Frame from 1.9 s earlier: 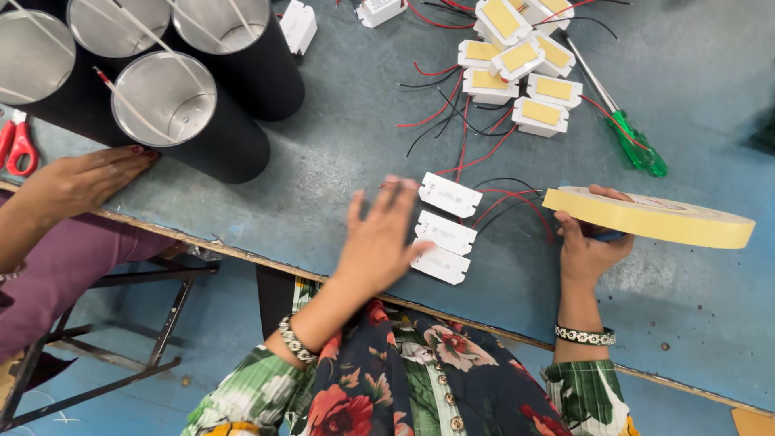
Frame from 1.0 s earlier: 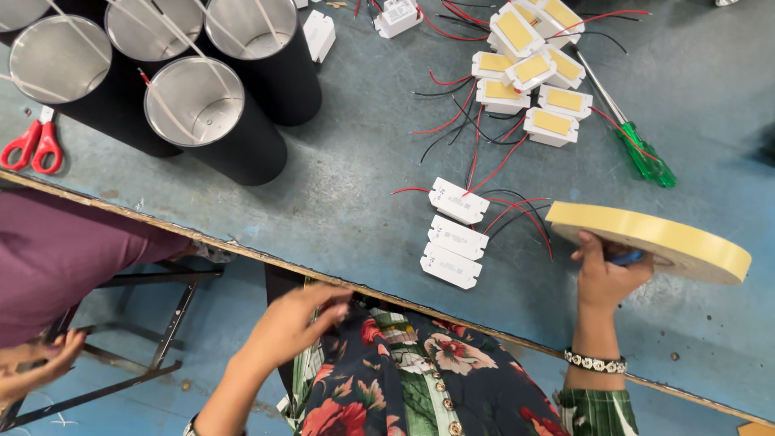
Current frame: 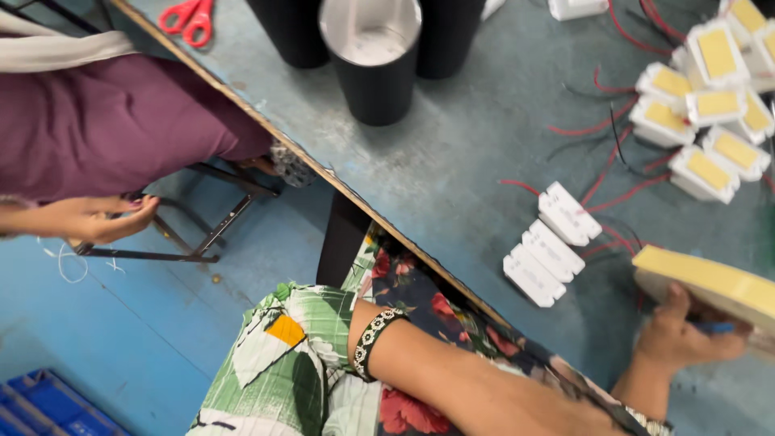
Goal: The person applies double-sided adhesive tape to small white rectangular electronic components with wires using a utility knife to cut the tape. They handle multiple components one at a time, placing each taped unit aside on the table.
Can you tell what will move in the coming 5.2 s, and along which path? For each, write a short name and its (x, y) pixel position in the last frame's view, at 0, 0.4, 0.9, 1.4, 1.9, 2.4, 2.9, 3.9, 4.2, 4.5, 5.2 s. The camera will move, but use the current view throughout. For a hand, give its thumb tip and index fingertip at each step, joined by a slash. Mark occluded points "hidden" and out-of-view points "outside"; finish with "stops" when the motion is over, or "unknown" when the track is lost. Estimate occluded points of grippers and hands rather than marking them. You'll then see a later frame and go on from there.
yellow double-sided tape roll: (721, 294) (735, 302) (730, 300) (733, 302) (734, 305) (730, 302) (731, 302) (735, 310) (741, 310) stops
blue utility knife: (717, 327) (699, 321) (694, 320) stops
right hand: (671, 294)/(743, 304) (658, 282)/(733, 293) (654, 279)/(711, 283) (656, 279)/(707, 281) (651, 276)/(700, 280) (648, 272)/(691, 281) (649, 276)/(695, 280) (647, 274)/(696, 282) (651, 274)/(694, 281) stops

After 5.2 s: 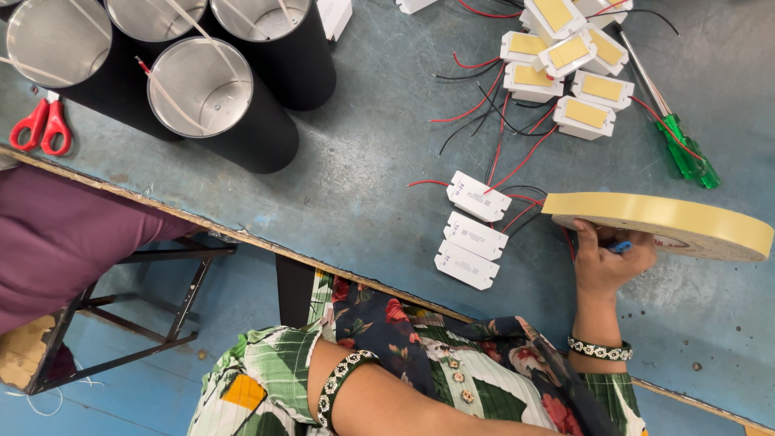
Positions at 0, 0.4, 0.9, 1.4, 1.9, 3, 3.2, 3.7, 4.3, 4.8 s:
yellow double-sided tape roll: (659, 224) (659, 224) (661, 226) (669, 225) (630, 248) (585, 274) (581, 278) (596, 281) (593, 268) (589, 266)
blue utility knife: (620, 246) (620, 245) (620, 247) (620, 244) (597, 269) (571, 298) (567, 305) hidden hidden hidden
white rectangular component with wires: (466, 265) (466, 265) (466, 265) (466, 265) (466, 265) (484, 260) (490, 257) (487, 254) (483, 258) (483, 259)
right hand: (575, 215)/(611, 211) (576, 215)/(613, 208) (572, 215)/(612, 210) (573, 214)/(614, 211) (550, 244)/(583, 229) (524, 274)/(554, 256) (528, 278)/(552, 260) (556, 269)/(562, 255) (547, 267)/(554, 248) (550, 265)/(553, 245)

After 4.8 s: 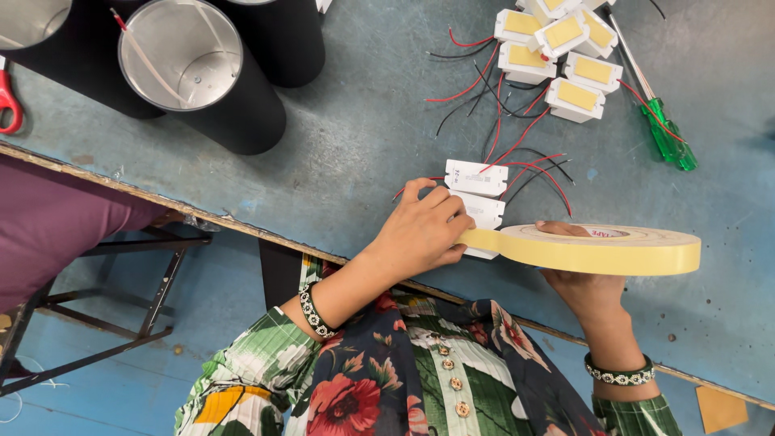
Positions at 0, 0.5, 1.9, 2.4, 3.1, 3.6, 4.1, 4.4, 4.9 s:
yellow double-sided tape roll: (598, 248) (599, 249) (601, 245) (623, 228) (600, 203) (600, 203) (600, 203) (600, 203) (540, 161)
blue utility knife: hidden hidden (543, 258) (579, 266) (499, 263) (499, 245) (501, 250) (548, 294) (542, 214)
left hand: (459, 247)/(464, 226) (461, 247)/(468, 228) (466, 278)/(487, 237) (462, 251)/(479, 232) (467, 267)/(470, 249) (466, 267)/(469, 248) (466, 267)/(468, 249) (466, 265)/(467, 250) (458, 264)/(488, 239)
right hand: (538, 249)/(543, 228) (534, 249)/(543, 230) (538, 255)/(544, 225) (551, 265)/(574, 234) (502, 296)/(504, 262) (515, 298)/(503, 242) (515, 300)/(505, 251) (556, 324)/(558, 275) (480, 224)/(539, 187)

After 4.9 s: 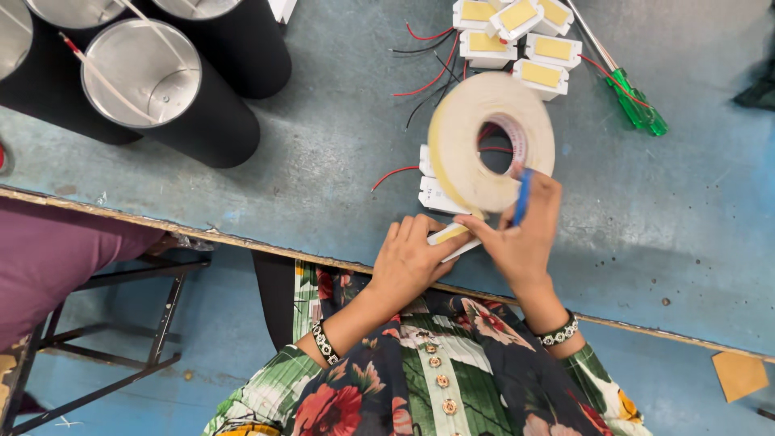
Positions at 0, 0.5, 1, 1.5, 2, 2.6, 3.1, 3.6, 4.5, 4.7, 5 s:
yellow double-sided tape roll: (492, 143) (499, 133) (528, 141) (683, 176) (667, 168) (615, 165) (611, 178) (581, 183) (581, 190) (572, 188) (567, 189)
blue utility knife: (522, 200) (485, 154) (525, 177) (644, 259) (651, 219) (590, 204) (585, 215) (553, 222) (536, 229) (527, 226) (523, 228)
white rectangular component with wires: (454, 239) (462, 237) (463, 242) (566, 93) (558, 57) stops
white rectangular component with wires: (441, 197) (441, 197) (441, 197) (441, 197) (441, 197) (441, 197) (453, 207) (455, 218) stops
left hand: (448, 258)/(473, 230) (455, 258)/(474, 235) (460, 259)/(461, 223) (552, 116)/(556, 65) (481, 160)/(485, 129) (420, 202)/(420, 169) (437, 227)/(437, 190) (480, 237)/(474, 194) (453, 232)/(453, 206) (448, 230)/(446, 204) (446, 227)/(443, 204)
right hand: (463, 216)/(517, 174) (459, 190)/(482, 152) (505, 218)/(517, 170) (677, 211)/(652, 196) (626, 212)/(619, 194) (541, 203)/(561, 181) (533, 212)/(557, 191) (504, 220)/(531, 198) (511, 218)/(530, 203) (505, 217)/(524, 203) (503, 218)/(521, 202)

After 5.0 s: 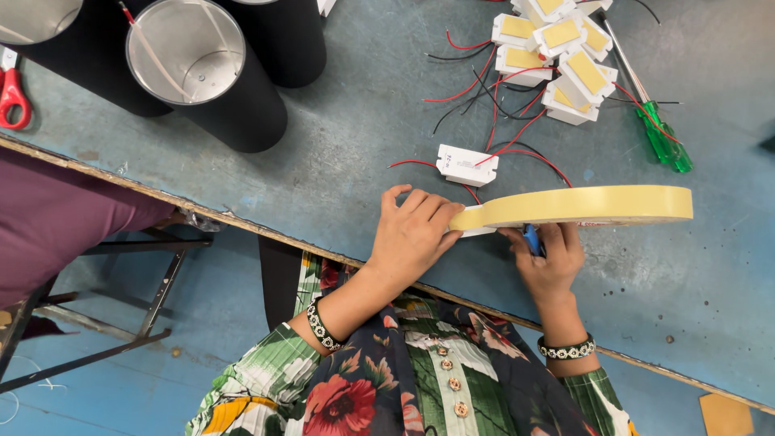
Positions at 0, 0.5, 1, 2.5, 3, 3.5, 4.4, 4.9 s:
yellow double-sided tape roll: (586, 206) (585, 206) (585, 204) (590, 205) (596, 198) (508, 152) stops
blue utility knife: (533, 240) (532, 240) (531, 240) (532, 239) (537, 237) (510, 274) (519, 227) (493, 245)
white rectangular component with wires: (469, 220) (469, 220) (470, 220) (472, 222) (473, 218) (476, 218) (478, 220) (457, 240)
left hand: (457, 232)/(458, 208) (456, 235)/(460, 213) (458, 236)/(461, 214) (463, 246)/(473, 218) (451, 233)/(486, 216) (463, 238)/(478, 203) (481, 251)/(487, 219) (451, 261)/(467, 241)
right hand: (513, 228)/(534, 214) (505, 226)/(531, 210) (507, 225)/(532, 206) (515, 227)/(535, 215) (535, 231)/(545, 215) (501, 276)/(518, 255) (531, 263)/(524, 226) (512, 287)/(502, 246)

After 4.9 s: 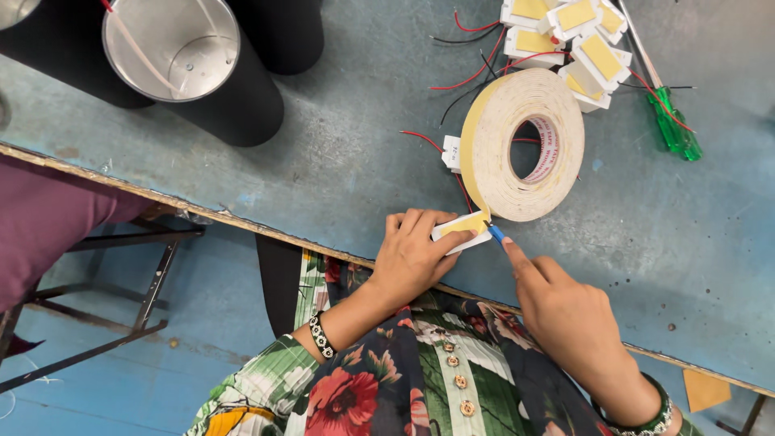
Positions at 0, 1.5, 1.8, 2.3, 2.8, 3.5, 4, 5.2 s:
yellow double-sided tape roll: (522, 145) (522, 145) (522, 145) (522, 145) (519, 139) (598, 181) stops
blue utility knife: (499, 237) (515, 277) (506, 250) (581, 234) (487, 159) (529, 228) (529, 234) (512, 261)
white rectangular component with wires: (461, 233) (465, 231) (463, 231) (466, 234) (464, 232) (461, 229) (462, 229) (481, 225)
left hand: (456, 254)/(472, 233) (458, 251)/(474, 231) (457, 251)/(473, 231) (459, 254)/(478, 229) (457, 252)/(479, 225) (452, 251)/(472, 226) (460, 252)/(478, 220) (487, 245)/(524, 185)
right hand: (519, 280)/(509, 238) (546, 318)/(521, 270) (528, 296)/(518, 255) (553, 242)/(566, 209) (457, 181)/(515, 129) (497, 211)/(547, 184) (497, 222)/(544, 191) (513, 284)/(520, 248)

